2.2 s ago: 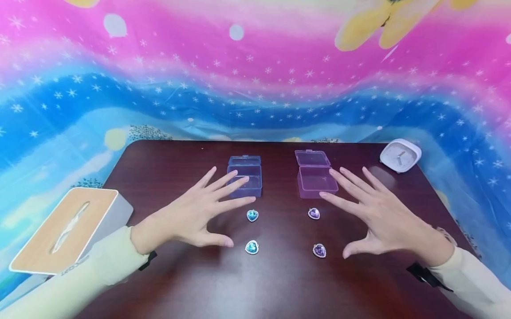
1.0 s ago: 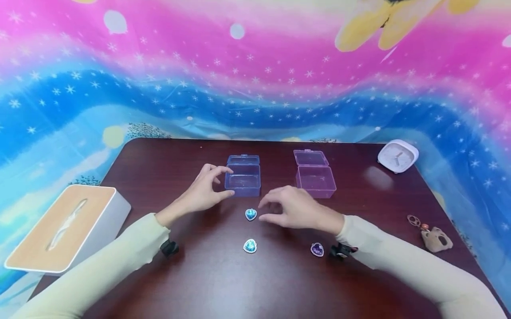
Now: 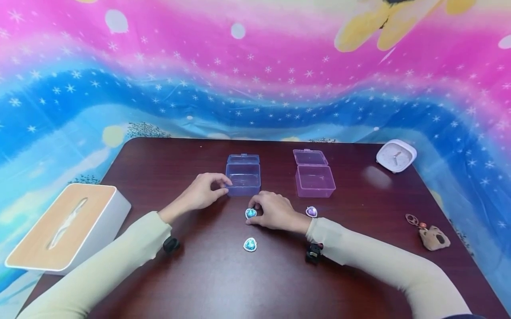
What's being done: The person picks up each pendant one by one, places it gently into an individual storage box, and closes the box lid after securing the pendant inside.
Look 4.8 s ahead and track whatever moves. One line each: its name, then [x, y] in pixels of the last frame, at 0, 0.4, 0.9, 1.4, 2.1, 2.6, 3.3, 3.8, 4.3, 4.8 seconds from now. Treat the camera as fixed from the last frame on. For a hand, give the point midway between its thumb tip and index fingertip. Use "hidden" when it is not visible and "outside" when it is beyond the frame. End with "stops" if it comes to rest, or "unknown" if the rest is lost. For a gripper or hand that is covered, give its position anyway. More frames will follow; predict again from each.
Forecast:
blue heart pendant: [251, 213] [251, 213] [252, 213] [254, 199] [254, 172] [249, 172] [248, 175] [248, 176] [254, 185] [254, 185]
right hand: [244, 216] [245, 215] [246, 215] [248, 201] [248, 174] [243, 173] [241, 177] [242, 177] stops

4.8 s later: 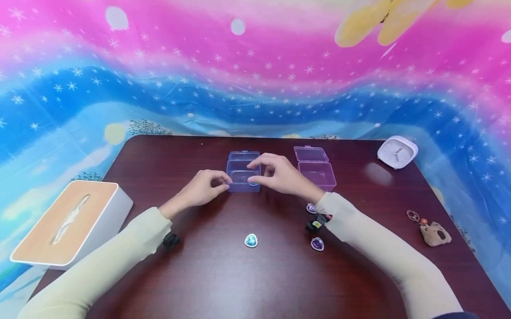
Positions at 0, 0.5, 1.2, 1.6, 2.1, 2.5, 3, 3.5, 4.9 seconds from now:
blue heart pendant: [251, 240] [251, 240] [252, 240] [254, 237] [253, 237] [253, 237] [252, 231] [252, 186] [242, 174]
right hand: [245, 177] [248, 229] [247, 243] [248, 238] [247, 241] [249, 240] [247, 233] [247, 190] [236, 175]

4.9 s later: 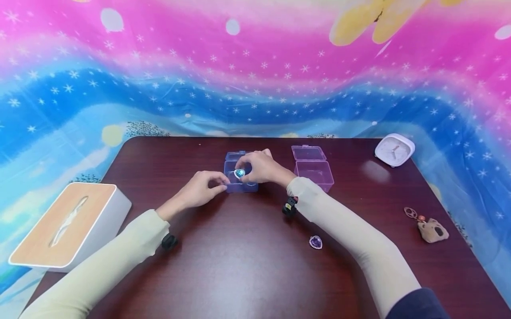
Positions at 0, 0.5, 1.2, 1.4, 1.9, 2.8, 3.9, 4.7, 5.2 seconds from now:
purple heart pendant: [311, 206] [311, 206] [311, 206] [311, 206] [311, 206] [311, 206] [313, 207] [314, 207] [322, 186]
left hand: [224, 186] [224, 186] [229, 180] [251, 183] [301, 180] [300, 186] stops
right hand: [234, 175] [234, 176] [274, 177] [298, 187] [317, 203] [306, 207] [307, 208] [309, 209] [316, 189]

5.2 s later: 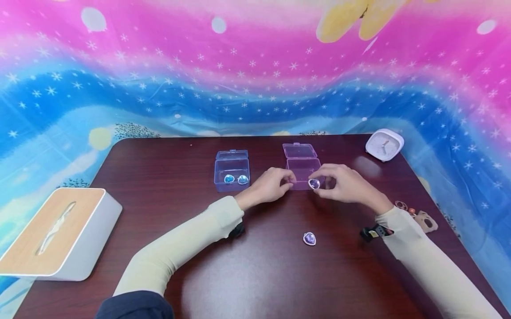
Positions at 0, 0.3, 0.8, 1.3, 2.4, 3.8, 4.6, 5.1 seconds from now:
purple heart pendant: [314, 183] [315, 175] [315, 169] [312, 170] [310, 179] stops
right hand: [308, 186] [310, 177] [309, 171] [306, 172] [310, 174] [302, 242] [304, 242] [305, 235]

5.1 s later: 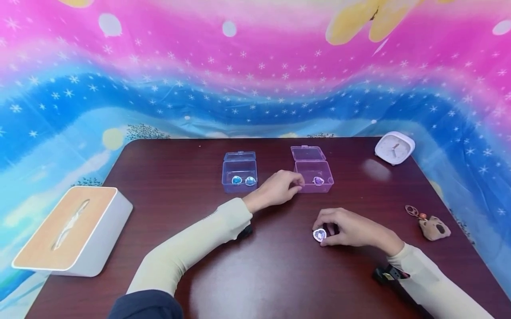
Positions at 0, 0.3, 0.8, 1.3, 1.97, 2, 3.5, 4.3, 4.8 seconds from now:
purple heart pendant: [319, 235] [322, 221] [320, 186] [313, 175] [305, 175] [305, 175] [301, 177] stops
left hand: [299, 187] [299, 187] [299, 187] [298, 187] [298, 187] [298, 187] [297, 174] stops
right hand: [312, 238] [315, 223] [313, 190] [307, 176] [298, 177] [298, 177] [320, 154] [321, 151] [326, 141]

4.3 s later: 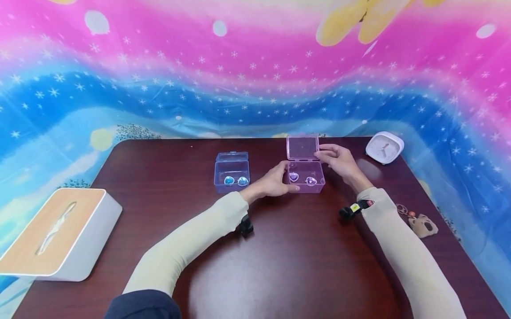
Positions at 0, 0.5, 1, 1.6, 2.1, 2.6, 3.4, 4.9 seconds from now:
left hand: [291, 175] [291, 175] [290, 173] [290, 172] [292, 174] [294, 169] [289, 165] [218, 176]
right hand: [313, 151] [318, 141] [316, 148] [316, 164] [313, 175] [314, 173] [310, 163] [239, 153]

